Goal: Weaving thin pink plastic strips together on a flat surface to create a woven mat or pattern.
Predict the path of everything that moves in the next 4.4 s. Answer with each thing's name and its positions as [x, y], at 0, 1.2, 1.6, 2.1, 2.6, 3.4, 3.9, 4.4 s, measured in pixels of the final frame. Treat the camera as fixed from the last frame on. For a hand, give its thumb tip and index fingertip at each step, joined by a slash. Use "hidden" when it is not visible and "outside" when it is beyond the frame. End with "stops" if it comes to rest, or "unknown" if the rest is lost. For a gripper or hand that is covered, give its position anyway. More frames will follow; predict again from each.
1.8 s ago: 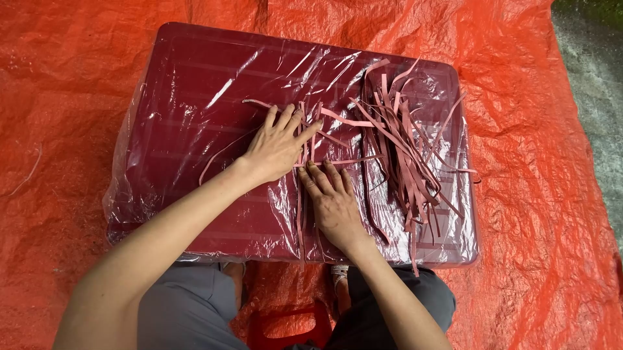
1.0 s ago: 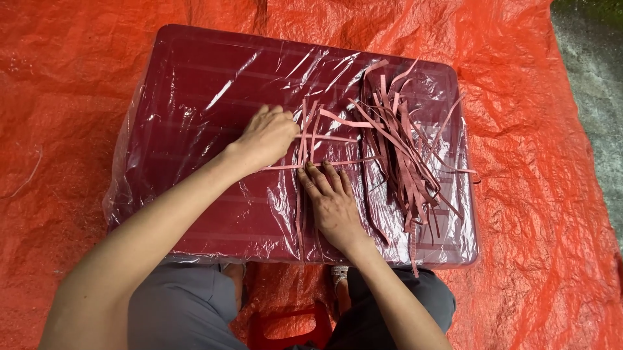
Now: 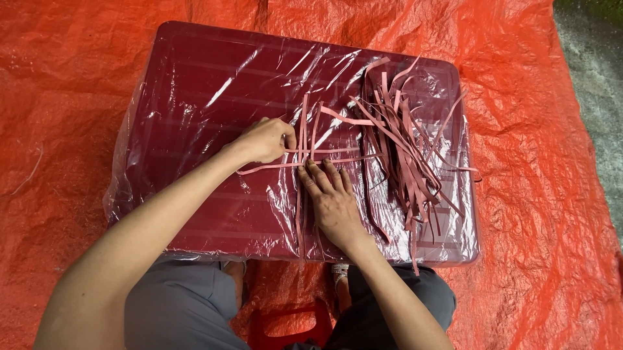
thin pink plastic strip: [300, 151] [301, 158] [313, 157] [313, 158] [315, 157] [302, 158] stops
thin pink plastic strip: [231, 144] [231, 144] [231, 144] [231, 144] [231, 144] [231, 144] [224, 137] [285, 108]
left hand: [279, 144]/[293, 152] [286, 164]/[298, 154] [287, 174]/[303, 161] [286, 173]/[305, 164] [287, 172]/[307, 162] [286, 158]/[304, 143] [213, 146]/[219, 145] [272, 125]/[276, 117]
right hand: [329, 204]/[301, 172] [326, 205]/[300, 174] [326, 204]/[299, 173] [327, 205]/[300, 172] [323, 190]/[306, 161] [327, 200]/[300, 166] stops

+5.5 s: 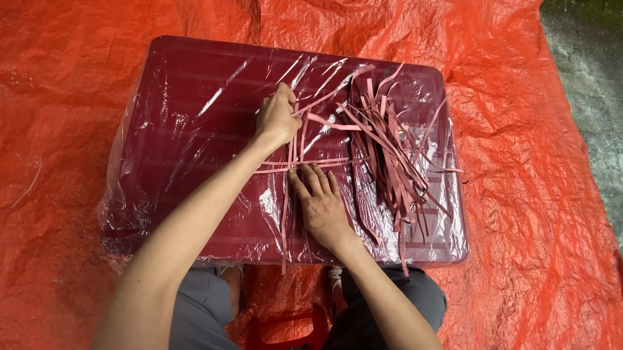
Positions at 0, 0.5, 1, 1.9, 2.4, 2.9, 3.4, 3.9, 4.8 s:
thin pink plastic strip: [306, 108] [294, 95] [281, 103] [280, 106] [285, 110] [283, 121] [285, 120] [289, 142] [288, 149]
left hand: [298, 122]/[295, 105] [292, 113]/[293, 108] [277, 99]/[288, 108] [275, 113]/[282, 108] [277, 114]/[283, 110] [275, 129]/[278, 124] [271, 127]/[277, 123] [275, 148]/[283, 144] [273, 151]/[288, 149]

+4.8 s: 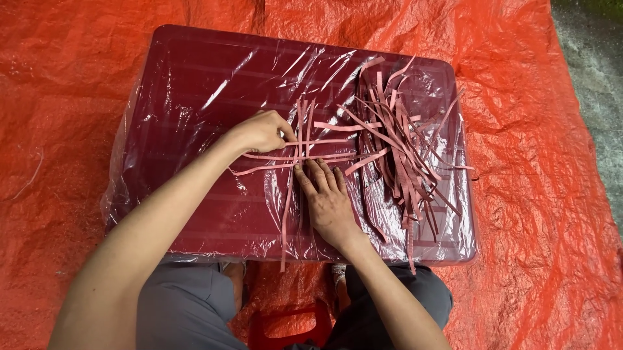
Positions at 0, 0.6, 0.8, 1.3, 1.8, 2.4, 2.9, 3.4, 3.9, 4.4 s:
left hand: [279, 145]/[294, 144] [278, 145]/[286, 144] [278, 142]/[285, 143] [279, 148]/[289, 149] [281, 153]/[290, 156] [282, 153]/[287, 155] [283, 152]/[289, 157] [280, 156]/[295, 140] [290, 160]/[290, 141] [286, 174]/[296, 141]
right hand: [323, 203]/[296, 168] [322, 201]/[290, 170] [323, 200]/[289, 172] [322, 199]/[290, 173] [321, 200]/[290, 172] [323, 201]/[290, 172] [318, 202]/[295, 166] [305, 201]/[295, 171] stops

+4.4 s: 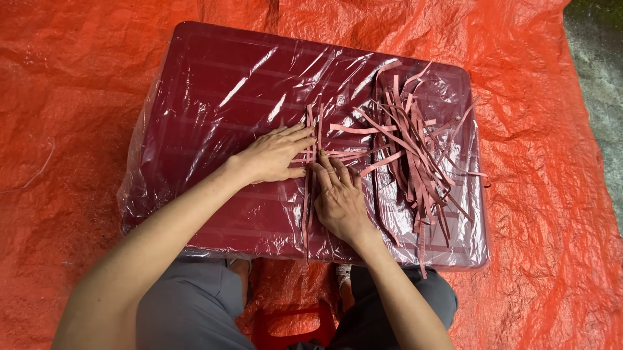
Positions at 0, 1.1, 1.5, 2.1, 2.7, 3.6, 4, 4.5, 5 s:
left hand: [302, 174]/[312, 141] [304, 178]/[313, 138] [307, 171]/[315, 138] [309, 183]/[309, 149] [307, 188]/[306, 159] [305, 187]/[309, 159] [307, 183]/[310, 156] stops
right hand: [322, 199]/[312, 168] [318, 190]/[317, 159] [328, 187]/[320, 170] [316, 187]/[326, 159] [315, 185]/[324, 160] [315, 186]/[323, 156] [314, 184]/[322, 156] [318, 185]/[322, 157] [319, 186]/[321, 158]

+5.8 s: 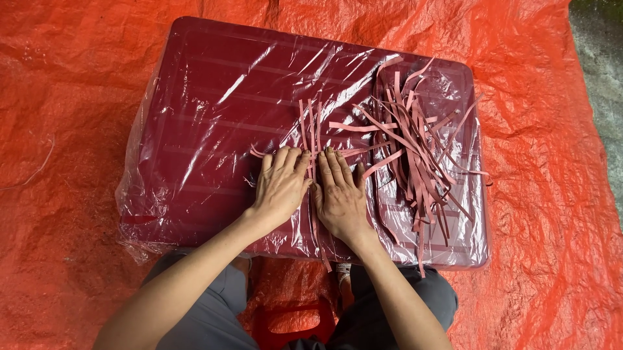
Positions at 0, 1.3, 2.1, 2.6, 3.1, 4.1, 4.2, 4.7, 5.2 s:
right hand: [314, 187]/[321, 156] [316, 188]/[317, 159] [315, 187]/[322, 156] [314, 186]/[321, 156] [318, 197]/[330, 175] [325, 188]/[324, 150] [325, 186]/[325, 153] stops

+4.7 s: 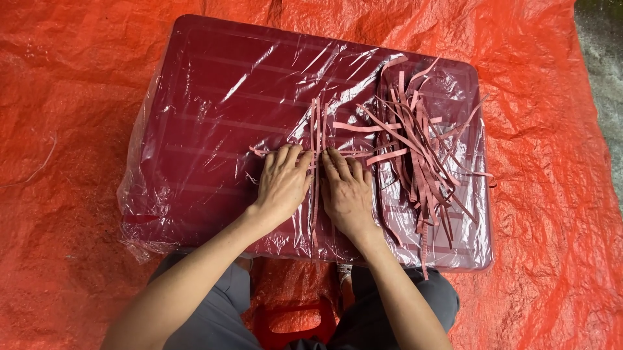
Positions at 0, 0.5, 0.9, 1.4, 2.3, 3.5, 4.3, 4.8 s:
left hand: [308, 178]/[308, 157] [307, 177]/[308, 160] [307, 176]/[308, 159] [299, 175]/[307, 158] [295, 169]/[306, 159] [304, 178]/[314, 155] stops
right hand: [327, 189]/[325, 156] [326, 186]/[325, 157] [319, 188]/[322, 160] [316, 187]/[318, 158] [316, 188]/[318, 159] [322, 188]/[326, 161] [344, 198]/[330, 162] [345, 199]/[324, 162]

